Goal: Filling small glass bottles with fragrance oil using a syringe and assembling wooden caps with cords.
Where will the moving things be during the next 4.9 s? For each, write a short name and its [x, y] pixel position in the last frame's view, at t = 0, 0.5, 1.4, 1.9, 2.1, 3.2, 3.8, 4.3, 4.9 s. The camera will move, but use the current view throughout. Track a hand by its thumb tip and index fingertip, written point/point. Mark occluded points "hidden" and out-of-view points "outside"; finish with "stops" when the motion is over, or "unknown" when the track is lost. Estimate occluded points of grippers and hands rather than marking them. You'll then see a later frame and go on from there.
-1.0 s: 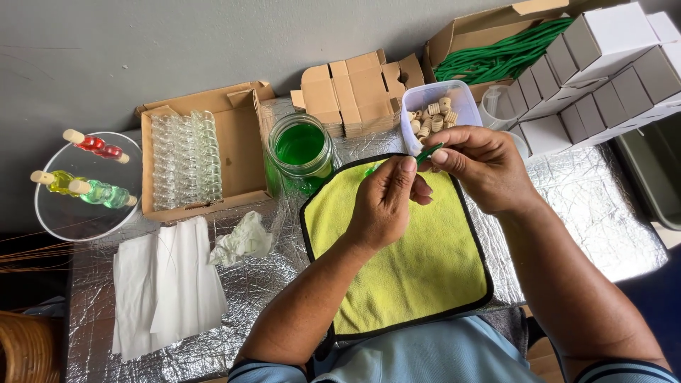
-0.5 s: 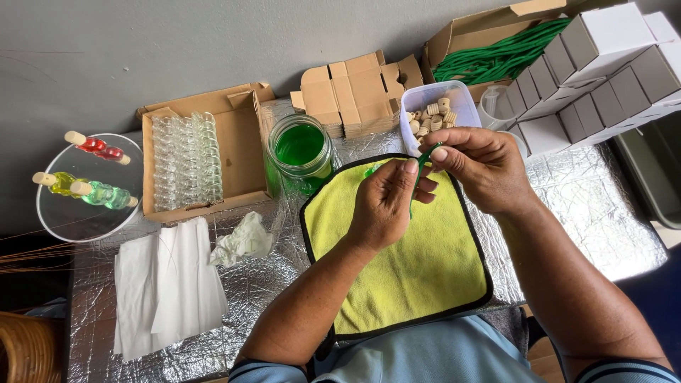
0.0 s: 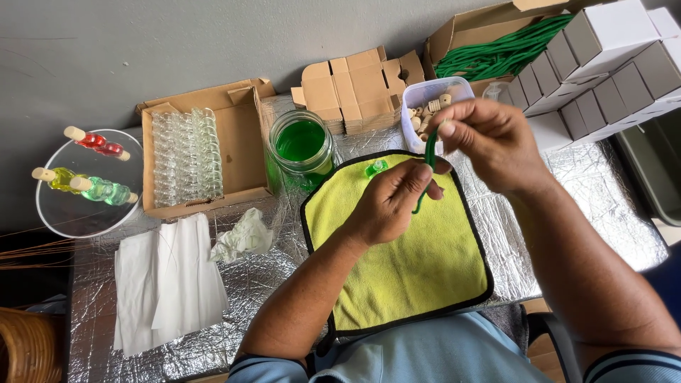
green cord: [430, 154] [434, 107] [385, 134] [383, 135] [384, 136] [362, 131] [365, 136] [377, 139] [435, 228]
ribbed wooden cap: hidden [422, 197] [401, 174] [407, 174] [408, 174] [395, 169] [400, 169] hidden hidden
left hand: [424, 169]/[444, 176] [425, 172]/[438, 180] [390, 146]/[404, 148] [391, 148]/[406, 152] [392, 149]/[407, 155] [373, 142]/[391, 143] [381, 145]/[399, 143] [397, 156]/[402, 178] [429, 237]/[421, 248]
right hand: [435, 125]/[432, 119] [452, 16]/[453, 26] [401, 184]/[397, 167] [408, 176]/[406, 171] [408, 177]/[408, 174] [402, 171]/[391, 167] [400, 166]/[391, 164] [420, 185]/[408, 185] [427, 114]/[444, 137]

